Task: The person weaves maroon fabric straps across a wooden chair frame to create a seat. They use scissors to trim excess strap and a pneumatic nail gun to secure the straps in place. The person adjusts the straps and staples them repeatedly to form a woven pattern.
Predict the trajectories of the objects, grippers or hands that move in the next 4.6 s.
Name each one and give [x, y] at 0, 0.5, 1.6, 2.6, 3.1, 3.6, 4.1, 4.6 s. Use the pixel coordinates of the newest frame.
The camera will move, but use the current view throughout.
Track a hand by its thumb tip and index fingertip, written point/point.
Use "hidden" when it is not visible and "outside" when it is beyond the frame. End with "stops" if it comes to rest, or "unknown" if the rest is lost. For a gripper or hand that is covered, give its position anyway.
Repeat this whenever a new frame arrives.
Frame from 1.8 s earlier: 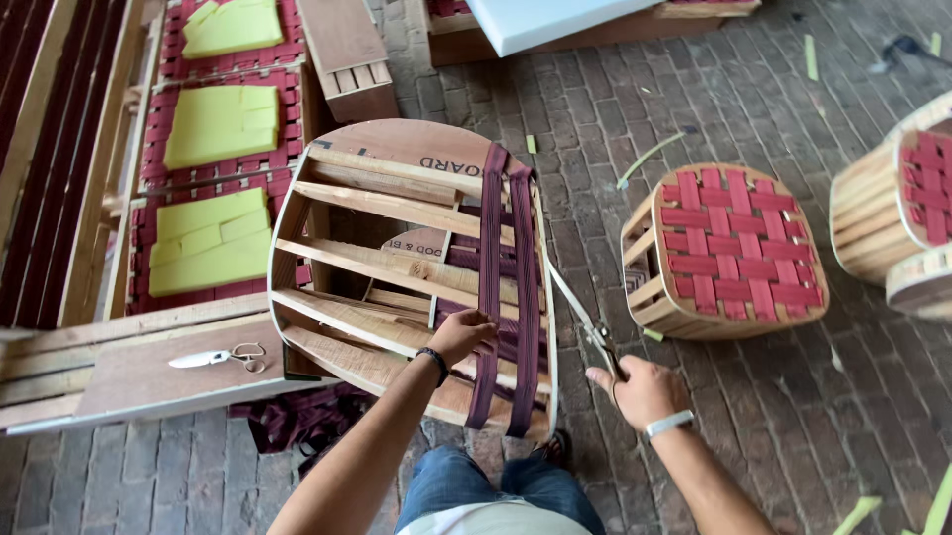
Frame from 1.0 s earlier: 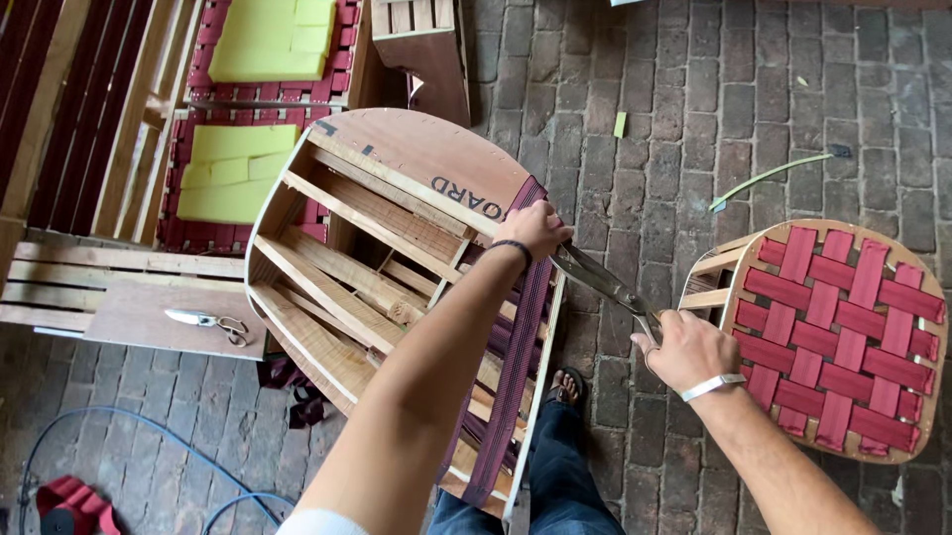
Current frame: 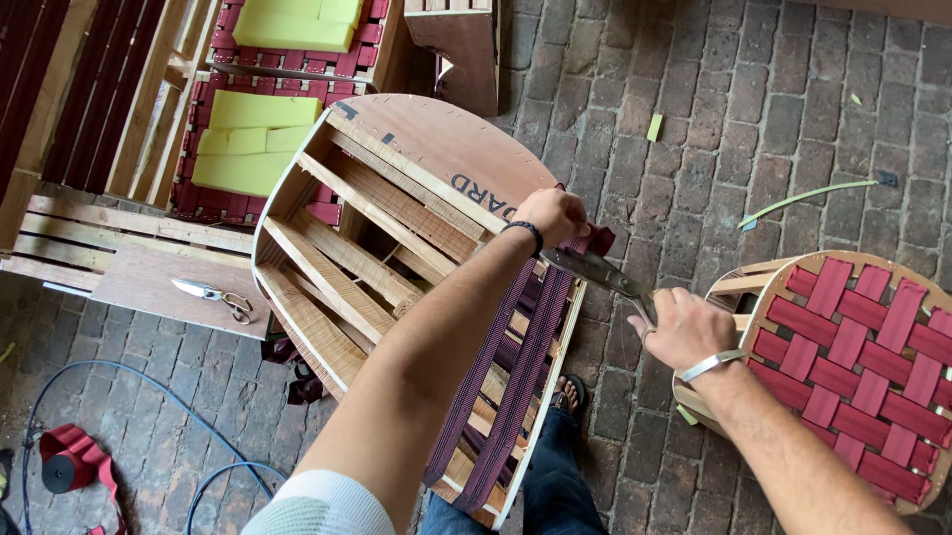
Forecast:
large dark metal scissors: [613, 278] [614, 277] [601, 248] [614, 448] [465, 527] outside outside outside
long maroon webbing strap: [592, 238] [599, 241] [580, 207] [539, 440] outside outside outside outside
left hand: [583, 231]/[578, 221] [589, 236]/[587, 223] [573, 197]/[573, 181] [509, 462]/[515, 447] outside outside outside outside
right hand: [631, 320]/[663, 308] [622, 316]/[658, 303] [625, 286]/[650, 280] [628, 479]/[654, 478] outside/[538, 531] outside outside outside

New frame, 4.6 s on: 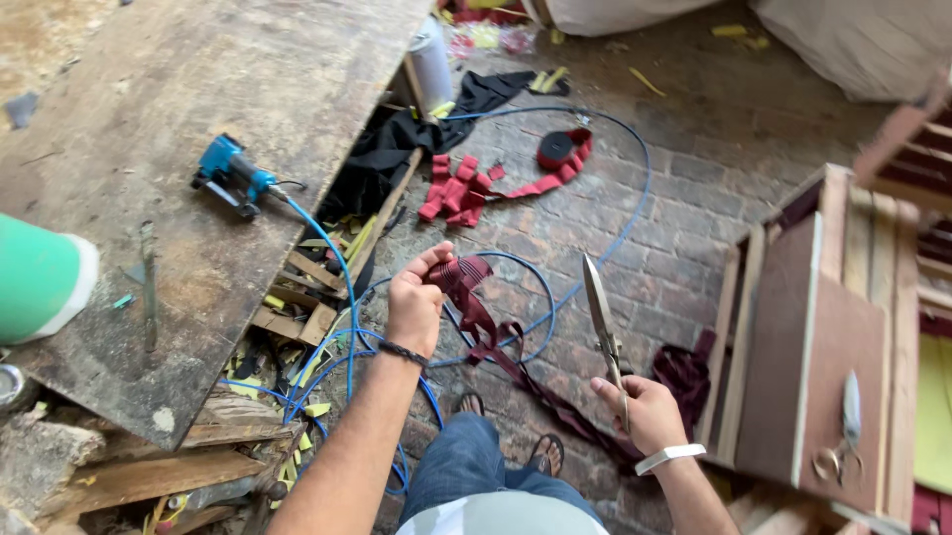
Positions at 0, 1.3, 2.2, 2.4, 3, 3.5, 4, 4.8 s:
large dark metal scissors: [608, 342] [385, 118] [396, 93] [396, 93] hidden hidden hidden hidden
long maroon webbing strap: [473, 297] [345, 175] [444, 143] [504, 149] [642, 157] [577, 182] [656, 173] [655, 201]
left hand: [445, 287]/[449, 248] [306, 173]/[308, 167] [423, 136]/[407, 148] [494, 139]/[477, 157] [650, 160]/[642, 184] [659, 188]/[665, 212] [802, 197]/[825, 218] [670, 210]/[666, 214]
right hand: [596, 381]/[608, 404] [393, 135]/[412, 141] [454, 146]/[453, 162] [508, 148]/[509, 163] [639, 140]/[641, 154] [511, 162]/[511, 168] [595, 188]/[593, 193] [641, 196]/[641, 204]

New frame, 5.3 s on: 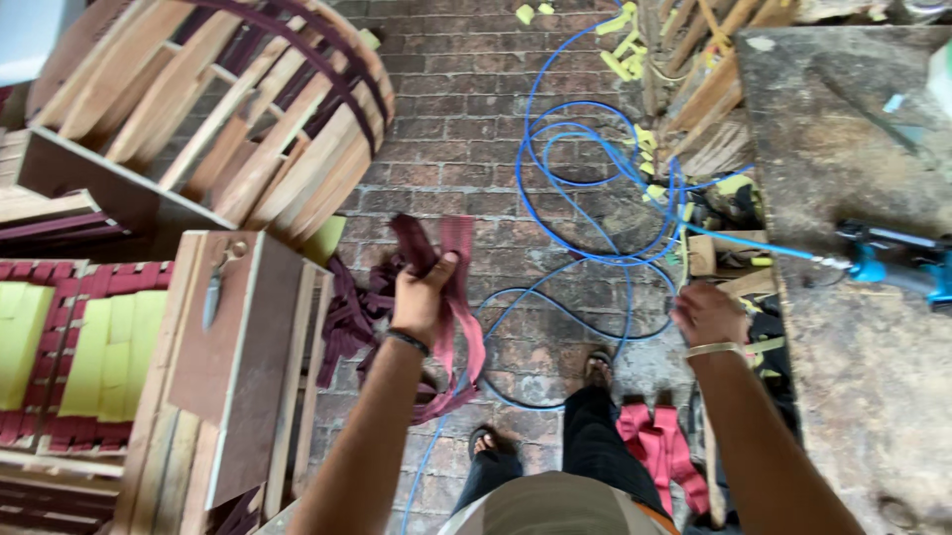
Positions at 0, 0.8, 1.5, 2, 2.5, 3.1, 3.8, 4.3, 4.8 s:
blue pneumatic staple gun: [900, 265] [883, 275] [557, 75] [452, 27] outside outside outside outside outside
long maroon webbing strap: [446, 297] [424, 240] [355, 152] [301, 61] outside [282, 68] [270, 51] [282, 60] [275, 53]
left hand: [451, 258]/[451, 258] [394, 194]/[393, 198] [333, 128]/[342, 133] [280, 40]/[285, 48] outside [238, 43]/[243, 59] [230, 31]/[241, 48] [235, 39]/[246, 55] [209, 51]/[228, 62]
right hand: [700, 286]/[693, 282] [873, 244]/[869, 256] [545, 94]/[566, 84] [447, 38]/[456, 28] outside outside outside stops

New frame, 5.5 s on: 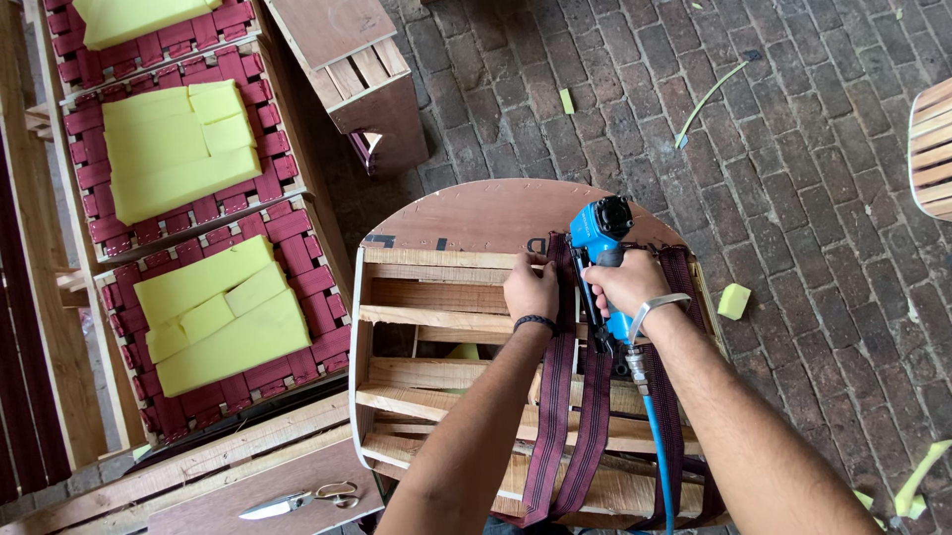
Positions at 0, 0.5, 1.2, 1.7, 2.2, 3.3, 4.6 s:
blue pneumatic staple gun: [602, 260] [581, 255] [591, 264] [668, 385] [655, 452] outside [662, 469]
long maroon webbing strap: [570, 379] [566, 386] [569, 389] [558, 393] [541, 439] [485, 486] [545, 400]
left hand: [551, 261]/[541, 262] [550, 265]/[542, 264] [549, 269]/[539, 269] [566, 291]/[542, 268] [527, 436]/[528, 419] [453, 509]/[447, 491] [556, 386]/[548, 384]
right hand: [586, 274]/[590, 283] [571, 272]/[578, 282] [578, 280]/[585, 291] [643, 392]/[649, 402] [627, 460]/[636, 469] outside [639, 478]/[650, 487]

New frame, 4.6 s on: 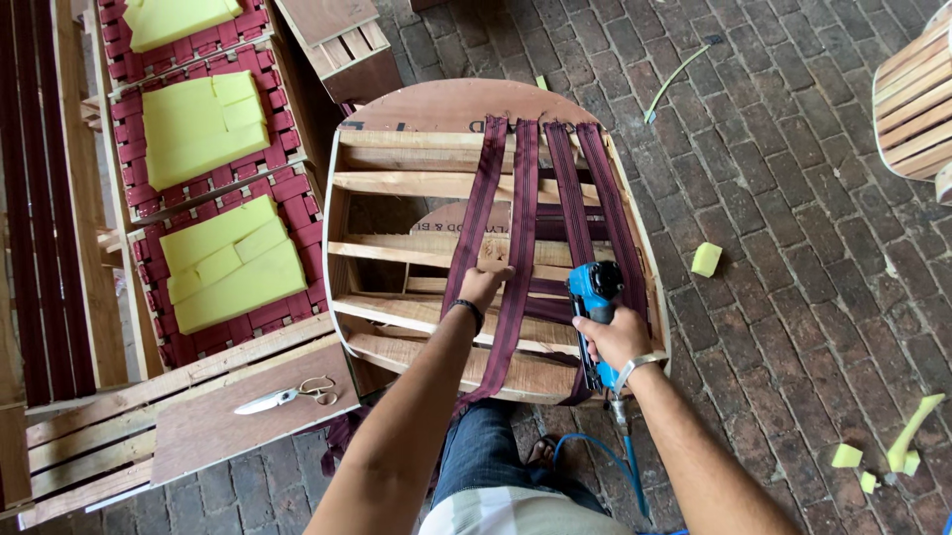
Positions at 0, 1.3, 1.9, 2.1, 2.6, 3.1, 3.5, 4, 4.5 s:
blue pneumatic staple gun: [597, 309] [592, 300] [599, 283] [598, 283] [600, 276] [587, 280] [569, 300] [545, 311] [569, 468]
rounded wooden chair frame: [491, 241] [493, 248] [511, 233] [505, 224] [512, 224] [511, 221] [503, 232] [489, 229] [470, 240]
left hand: [511, 268]/[507, 272] [482, 272]/[465, 293] [494, 224]/[467, 241] [489, 222]/[463, 240] [495, 210]/[466, 232] [480, 207]/[462, 225] [467, 232]/[444, 248] [433, 367]/[422, 364] [426, 379]/[425, 350]
right hand: [577, 320]/[588, 327] [576, 315]/[589, 324] [582, 293]/[590, 300] [577, 293]/[585, 302] [579, 287]/[587, 296] [569, 294]/[581, 304] [556, 323]/[572, 328] [524, 328]/[539, 335] [545, 486]/[568, 482]

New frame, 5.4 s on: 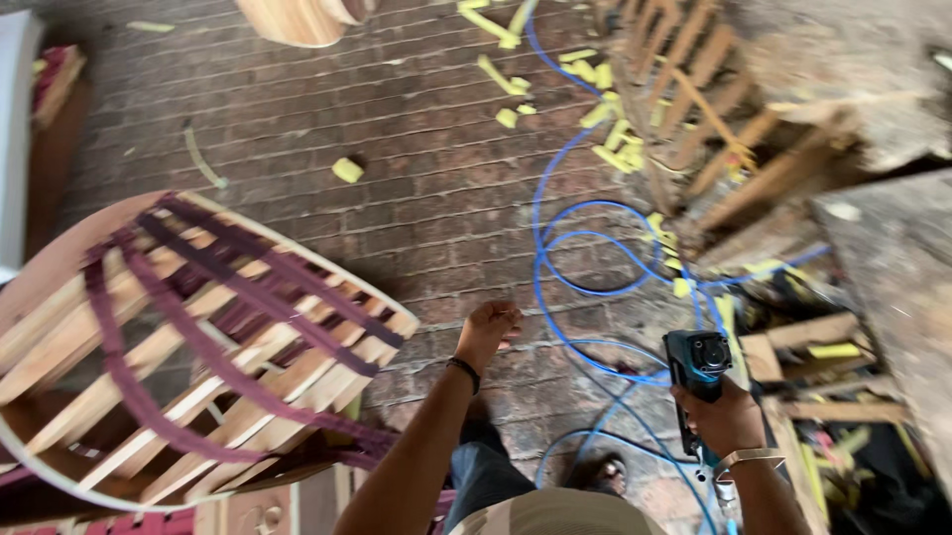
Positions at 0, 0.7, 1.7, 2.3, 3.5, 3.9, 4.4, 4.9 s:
blue pneumatic staple gun: [699, 379] [944, 451] outside outside hidden hidden hidden hidden
rounded wooden chair frame: [186, 349] [186, 349] [186, 349] [186, 349] [186, 349] [186, 349] [186, 349] [205, 315]
left hand: [511, 312]/[511, 307] [765, 318]/[761, 318] [819, 250]/[811, 238] [726, 381]/[718, 377] [490, 477]/[493, 471] [430, 466]/[427, 462] [338, 387]/[353, 382] [262, 355]/[259, 364]
right hand: [675, 392]/[691, 399] [917, 447]/[922, 461] outside outside [683, 404]/[685, 383] [579, 344]/[578, 330] [436, 268]/[431, 255] [231, 273]/[212, 251]

